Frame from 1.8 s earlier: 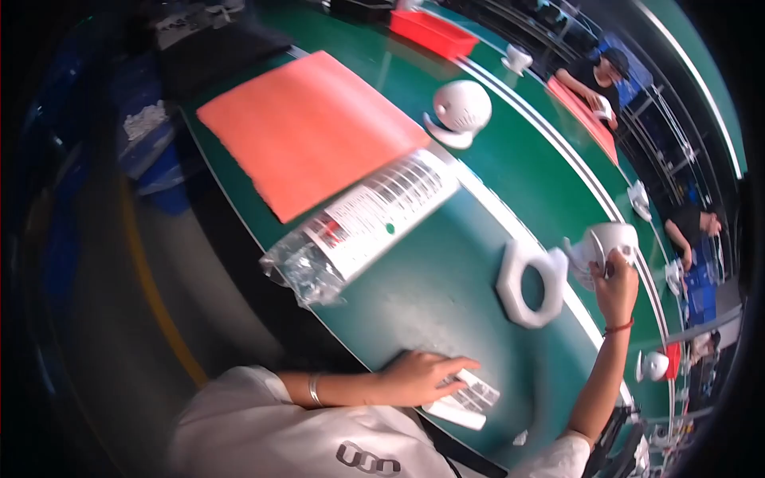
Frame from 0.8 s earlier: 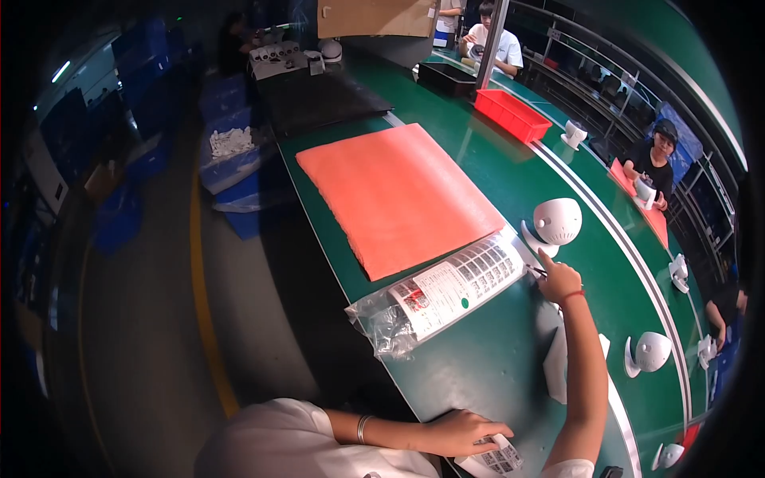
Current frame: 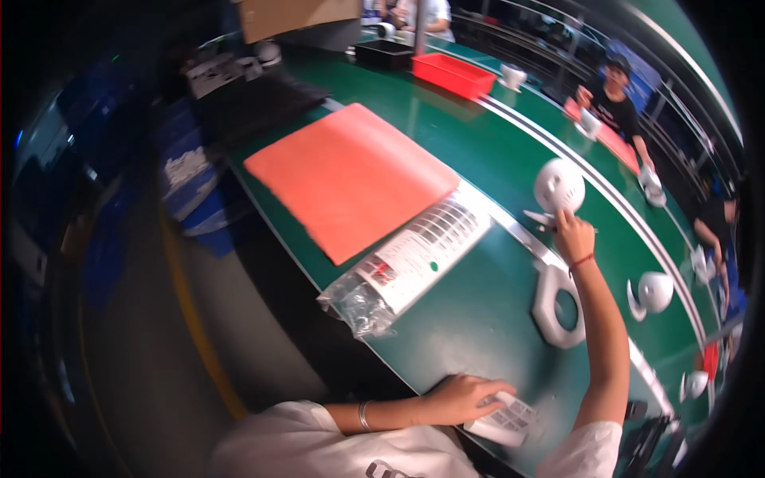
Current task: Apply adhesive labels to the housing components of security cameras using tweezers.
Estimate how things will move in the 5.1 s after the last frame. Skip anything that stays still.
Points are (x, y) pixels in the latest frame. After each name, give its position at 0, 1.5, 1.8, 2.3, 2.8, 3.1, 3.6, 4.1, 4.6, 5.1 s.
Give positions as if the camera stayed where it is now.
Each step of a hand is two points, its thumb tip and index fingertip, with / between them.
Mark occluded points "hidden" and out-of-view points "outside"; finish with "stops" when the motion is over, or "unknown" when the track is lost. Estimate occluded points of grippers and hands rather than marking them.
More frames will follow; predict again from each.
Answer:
white dome security camera: (558, 190) (590, 301) stops
black tweezers: hidden (603, 381) (583, 388) (567, 398) (575, 384) (567, 373) (567, 369) (592, 355) (560, 373) (607, 310)
curled white label sheet: (503, 418) (500, 390) (502, 386) (510, 379) (499, 397) (497, 401) (498, 400) (496, 400) (499, 401) (497, 417)
left hand: (501, 405)/(510, 389) (508, 370)/(508, 368) (505, 368)/(508, 361) (506, 372)/(515, 328) (497, 387)/(509, 350) (495, 391)/(509, 354) (498, 391)/(511, 356) (496, 389)/(508, 356) (500, 391)/(512, 359) (503, 408)/(517, 376)
right hand: (557, 224)/(561, 219) (607, 368)/(589, 359) (554, 399)/(573, 363) (549, 391)/(556, 374) (569, 385)/(573, 364) (566, 370)/(569, 355) (566, 368)/(567, 352) (578, 347)/(582, 338) (563, 369)/(566, 349) (618, 321)/(614, 307)

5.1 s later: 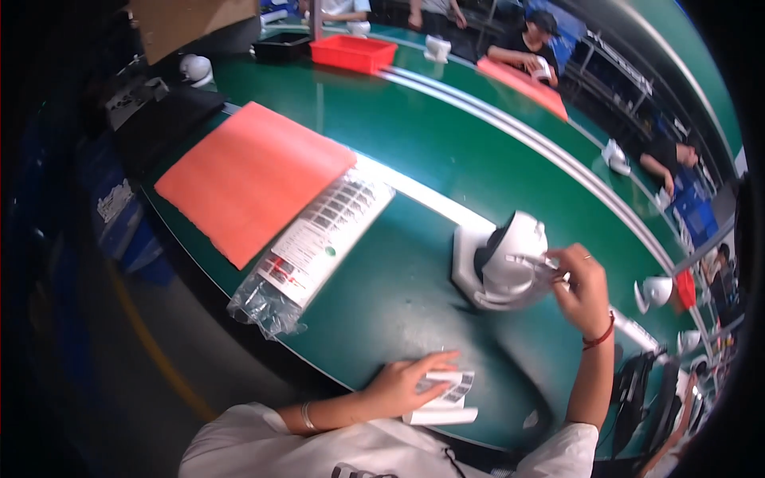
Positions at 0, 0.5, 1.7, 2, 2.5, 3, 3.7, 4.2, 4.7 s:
white dome security camera: (516, 259) (555, 207) (576, 223) (645, 289) stops
black tweezers: (544, 265) (565, 208) (549, 240) (543, 242) (531, 238) (540, 241) (556, 243) (572, 251) (574, 254)
left hand: (448, 387)/(454, 351) (453, 384)/(461, 351) (447, 390)/(452, 369) (447, 391)/(453, 371) (441, 393)/(447, 373) (437, 393)/(442, 373) (435, 395)/(442, 379) (443, 392)/(450, 377) (443, 390)/(449, 371)
right hand: (560, 276)/(552, 261) (564, 216)/(573, 214) (547, 247)/(556, 239) (546, 248)/(550, 244) (537, 245)/(539, 247) (545, 245)/(548, 250) (558, 250)/(559, 258) (570, 257)/(574, 264) (574, 261)/(576, 268)

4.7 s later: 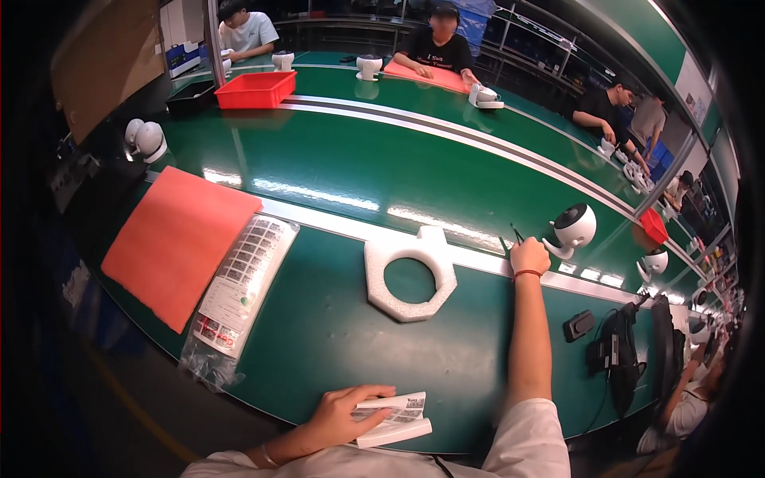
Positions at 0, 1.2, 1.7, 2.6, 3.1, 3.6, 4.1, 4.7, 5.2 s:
black tweezers: (518, 235) (508, 231) (509, 232) (514, 256) (493, 241) (463, 221) (420, 195) (341, 249) (463, 210)
curled white label sheet: (393, 418) (393, 421) (395, 423) (359, 399) (340, 390) (316, 378) (366, 397) (376, 430) (371, 425)
left hand: (390, 412)/(391, 393) (392, 405)/(391, 396) (393, 407)/(392, 397) (355, 385)/(350, 370) (294, 370)/(282, 341) (300, 370)/(308, 339) (360, 390)/(362, 374) (373, 424)/(376, 413) (368, 420)/(370, 409)
right hand: (519, 243)/(524, 249) (514, 242)/(516, 242) (512, 244)/(516, 245) (517, 262)/(521, 260) (524, 251)/(527, 245) (485, 213)/(490, 203) (420, 199)/(418, 193) (339, 232)/(352, 241) (454, 187)/(433, 223)

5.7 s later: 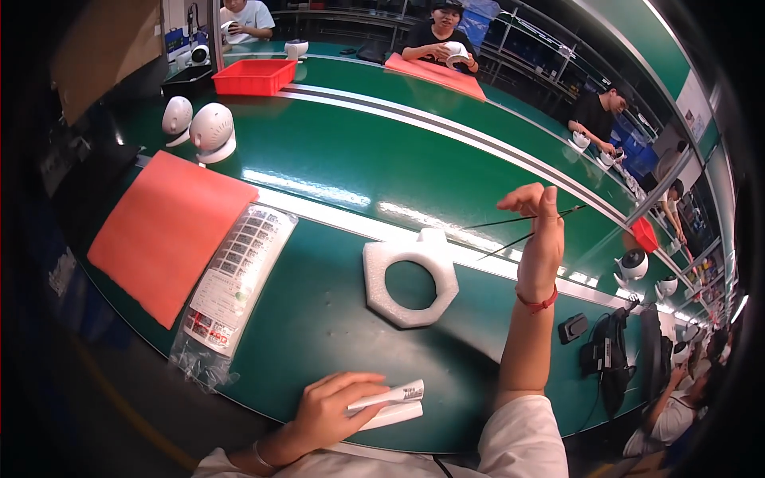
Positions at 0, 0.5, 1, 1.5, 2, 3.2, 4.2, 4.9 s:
white dome security camera: (213, 130) (213, 130) (213, 130) (213, 130) (213, 130) (213, 130) (213, 130) (361, 155)
black tweezers: (524, 227) (487, 256) (475, 242) (457, 244) (469, 253) (504, 251) (419, 229) (334, 189)
curled white label sheet: (390, 403) (414, 364) (412, 359) (413, 361) (405, 357) (400, 365) (369, 426) (367, 427)
white octagonal foam ring: (410, 282) (409, 287) (409, 282) (393, 282) (381, 277) (383, 288) (385, 306) (385, 306)
left hand: (379, 403)/(383, 391) (413, 355)/(411, 345) (407, 348)/(405, 337) (408, 348)/(405, 339) (400, 334)/(394, 333) (395, 338)/(388, 335) (367, 413)/(361, 407) (365, 416)/(361, 407)
right hand: (554, 186)/(508, 204) (474, 263)/(472, 243) (470, 251)/(463, 241) (451, 255)/(447, 249) (459, 267)/(455, 261) (491, 256)/(491, 246) (402, 220)/(402, 218) (349, 196)/(348, 187)

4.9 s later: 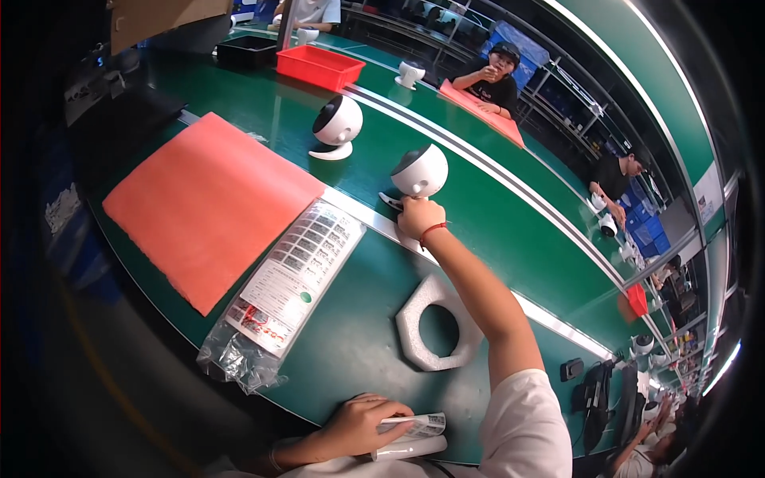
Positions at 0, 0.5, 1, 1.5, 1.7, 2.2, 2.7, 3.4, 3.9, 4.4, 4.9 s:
white dome security camera: (418, 174) (501, 245) (518, 308) (485, 316) stops
black tweezers: (392, 202) (521, 242) (546, 321) (503, 397) (495, 401) (507, 390) (541, 391) (519, 392) (507, 415) (511, 397) (471, 395)
curled white label sheet: (411, 435) (433, 428) (459, 426) (448, 411) (444, 407) (444, 408) (429, 400) (428, 403) (418, 405) (415, 409) (409, 410)
white octagonal foam ring: (438, 326) (444, 328) (435, 304) stops
left hand: (410, 425)/(407, 417) (435, 414)/(430, 405) (455, 419)/(456, 406) (439, 388)/(435, 382) (437, 391)/(431, 383) (435, 395)/(429, 372) (428, 388)/(422, 360) (424, 397)/(423, 359) (414, 393)/(415, 356) (410, 397)/(414, 361) (403, 396)/(403, 360)
right hand: (406, 213)/(405, 204) (509, 253)/(516, 251) (531, 333)/(537, 321) (472, 402)/(486, 374) (473, 396)/(476, 386) (485, 390)/(484, 383) (516, 411)/(531, 375) (498, 396)/(503, 386) (488, 412)/(496, 401) (494, 390)/(499, 386) (470, 378)/(472, 369)

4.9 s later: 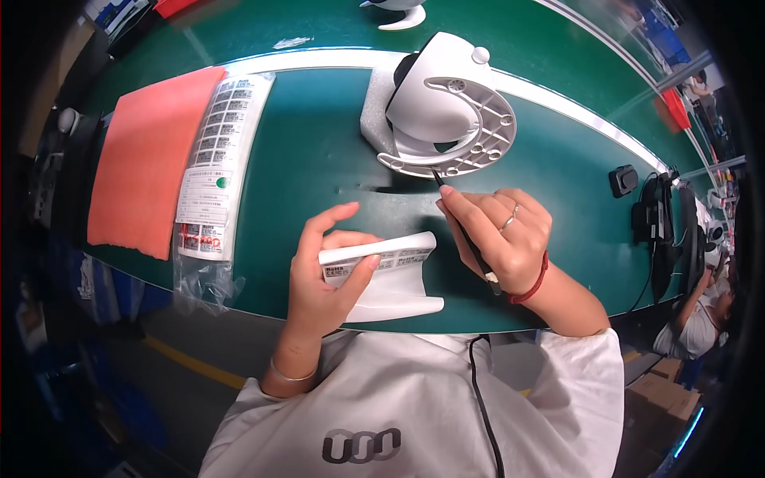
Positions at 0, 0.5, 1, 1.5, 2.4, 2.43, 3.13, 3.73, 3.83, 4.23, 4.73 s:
white dome security camera: (447, 104) (447, 104) (447, 104) (447, 104) (603, 61) (601, 61) (593, 40) stops
white dome security camera: (396, 11) (396, 11) (396, 11) (396, 11) (396, 11) (396, 11) (513, 7) (431, 64) (427, 95) (433, 101) (433, 101)
black tweezers: (467, 234) (463, 229) (474, 204) (508, 222) (578, 86) (579, 84) (522, 52) (523, 86) (485, 109) (447, 260) (495, 253)
curled white label sheet: (386, 275) (385, 275) (384, 277) (386, 278) (404, 296) (405, 295) (406, 291) (402, 268) (402, 268) (403, 285) (412, 292)
left hand: (374, 256)/(351, 206) (374, 258)/(352, 208) (375, 261)/(352, 208) (374, 259)/(356, 215) (396, 279)/(388, 241) (396, 279)/(389, 240) (398, 277)/(389, 240) (381, 266)/(370, 232) (379, 262)/(369, 232) (380, 259)/(380, 243) (399, 265)/(393, 248)
right hand: (461, 206)/(453, 193) (453, 205)/(449, 193) (460, 199)/(464, 185) (472, 211)/(483, 193) (584, 82)/(588, 82) (587, 84)/(589, 83) (536, 58)/(529, 46) (519, 102)/(525, 77) (487, 120)/(490, 93) (432, 269)/(411, 216) (467, 254)/(456, 251)

